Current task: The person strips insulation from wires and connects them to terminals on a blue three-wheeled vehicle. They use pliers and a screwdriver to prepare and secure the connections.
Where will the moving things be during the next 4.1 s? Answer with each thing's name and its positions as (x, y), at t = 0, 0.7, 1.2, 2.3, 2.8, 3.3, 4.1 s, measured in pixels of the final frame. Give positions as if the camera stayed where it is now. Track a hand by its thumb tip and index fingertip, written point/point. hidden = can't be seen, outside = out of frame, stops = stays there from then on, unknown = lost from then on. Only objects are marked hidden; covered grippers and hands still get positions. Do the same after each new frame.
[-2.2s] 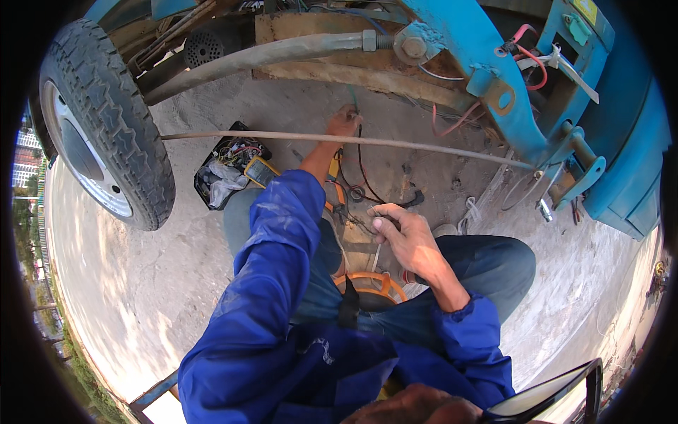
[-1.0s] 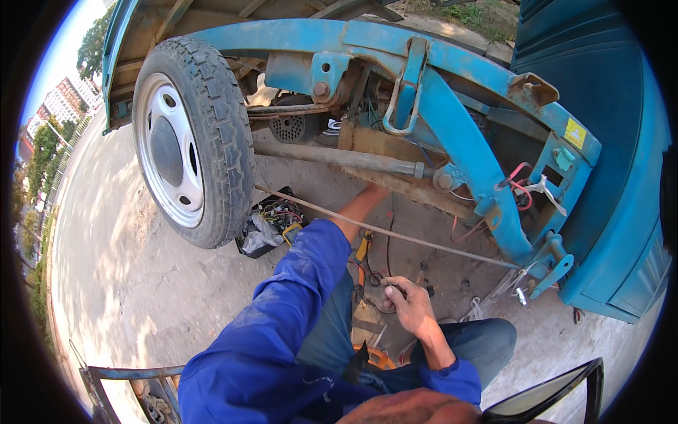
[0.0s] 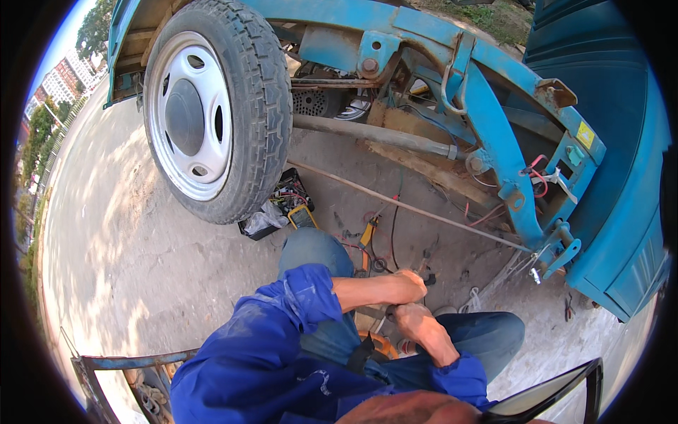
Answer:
grey soldering iron with black cord: (392, 312) hidden hidden hidden hidden (387, 308) (517, 299)
left hand: (407, 295)/(410, 292) (402, 298)/(408, 294) (406, 297)/(410, 295) (407, 297)/(410, 293) (405, 298)/(411, 293) (410, 286)/(414, 282) (440, 282)/(436, 298)
right hand: (399, 318)/(394, 316) (389, 323)/(387, 320) (392, 323)/(391, 322) (390, 323)/(389, 320) (390, 326)/(390, 323) (390, 309)/(389, 310) (551, 305)/(556, 280)

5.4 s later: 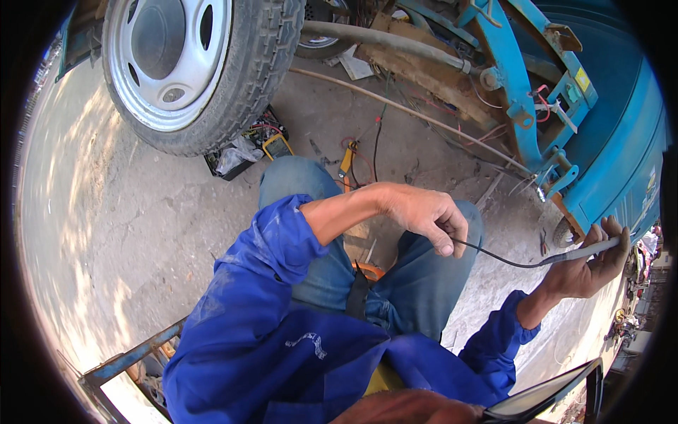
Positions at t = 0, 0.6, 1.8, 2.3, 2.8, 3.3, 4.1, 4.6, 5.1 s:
grey soldering iron with black cord: (588, 250) (458, 218) (397, 197) (409, 192) (429, 177) (412, 201) (420, 205) (417, 202) (415, 201)
left hand: (450, 256)/(454, 256) (423, 225)/(420, 221) (402, 220)/(403, 216) (399, 212)/(402, 209) (389, 214)/(387, 215) (411, 217)/(414, 215) (414, 218)/(411, 218) (400, 208)/(398, 203) (407, 200)/(406, 191)
right hand: (597, 227)/(624, 230) (446, 197)/(481, 180) (383, 187)/(397, 184) (400, 175)/(412, 181) (425, 161)/(436, 173) (414, 192)/(419, 191) (424, 194)/(426, 192) (419, 192)/(423, 189) (414, 190)/(424, 189)

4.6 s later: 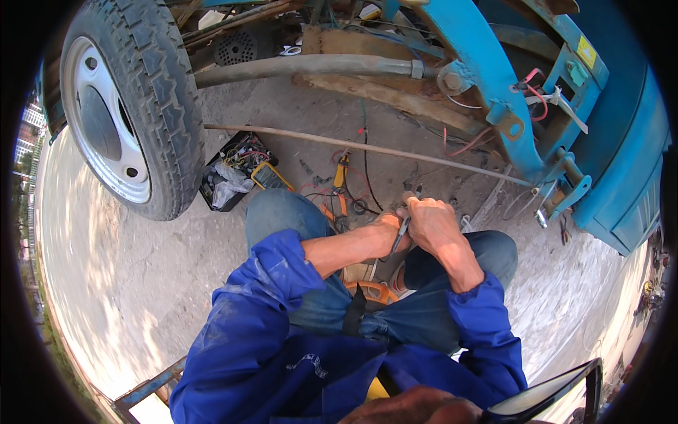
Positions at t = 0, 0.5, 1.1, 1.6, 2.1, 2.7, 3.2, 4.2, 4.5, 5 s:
grey soldering iron with black cord: (405, 224) (401, 224) (400, 222) (401, 223) (401, 216) (402, 209) (407, 202) (425, 187) (411, 188) (405, 195)
left hand: (397, 223)/(395, 217) (401, 216)/(398, 206) (391, 230)/(386, 225) (402, 220)/(398, 210) (395, 226)/(401, 219) (401, 214)/(408, 207) (400, 221)/(405, 214) (367, 198)/(369, 194) (359, 187)/(361, 178) (354, 223)/(354, 220)
right hand: (406, 212)/(411, 208) (398, 212)/(411, 209) (405, 212)/(406, 205) (396, 210)/(407, 203) (397, 208)/(404, 191) (394, 202)/(404, 190) (410, 200)/(407, 177) (423, 201)/(425, 158) (413, 202)/(409, 172) (406, 207)/(403, 183)

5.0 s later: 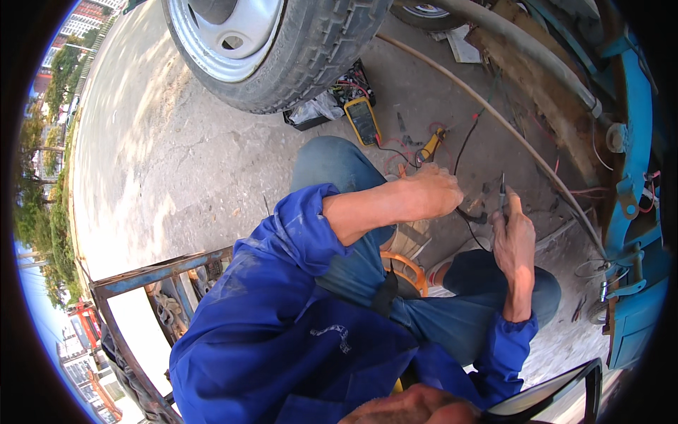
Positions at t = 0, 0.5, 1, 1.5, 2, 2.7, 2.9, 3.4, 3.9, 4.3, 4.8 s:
grey soldering iron with black cord: (503, 201) (489, 204) (531, 194) (531, 196) (521, 195) (508, 196) (500, 200) (501, 198) (516, 196) (536, 217) (555, 256)
left hand: (442, 203)/(443, 199) (444, 228)/(443, 227) (438, 240)/(438, 240) (446, 238)/(441, 237) (445, 238)/(439, 236) (466, 127)/(464, 118) (466, 119)/(461, 108) (475, 123)/(473, 119) (472, 135)/(467, 129) (521, 163)/(516, 166) (530, 170)/(534, 176)
right hand: (500, 213)/(505, 189) (493, 222)/(497, 207) (520, 200)/(531, 180) (520, 201)/(531, 181) (513, 200)/(523, 185) (505, 203)/(508, 193) (498, 210)/(501, 198) (499, 208)/(503, 197) (512, 205)/(518, 194) (530, 225)/(530, 217) (561, 252)/(561, 242)

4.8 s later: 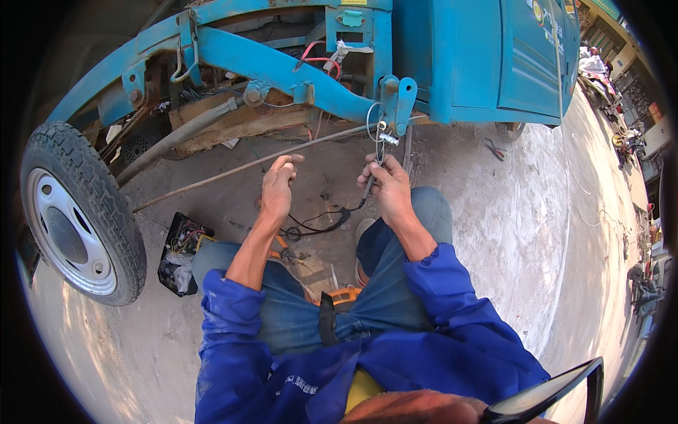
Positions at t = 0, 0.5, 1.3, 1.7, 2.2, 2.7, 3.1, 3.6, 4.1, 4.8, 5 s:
grey soldering iron with black cord: (374, 172) (393, 175) (373, 186) (370, 201) (370, 202) (437, 166) (451, 144) (457, 140) (467, 141) (470, 147) (472, 146)
left hand: (288, 164)/(300, 160) (304, 162)/(308, 158) (302, 166)/(305, 164) (297, 174)/(298, 170) (291, 180)/(294, 176) (297, 180)/(300, 177) (314, 177)/(316, 174) (310, 179)/(314, 176) (329, 174)/(333, 172) (340, 168)/(343, 165) (338, 167)/(341, 165)
right hand: (372, 164)/(367, 160) (399, 155)/(390, 150) (380, 172)/(369, 170) (379, 177)/(368, 173) (378, 174)/(371, 171) (452, 147)/(448, 145) (466, 125)/(470, 119) (470, 117)/(476, 107) (481, 117)/(481, 111) (489, 123)/(489, 115) (489, 123)/(488, 114)

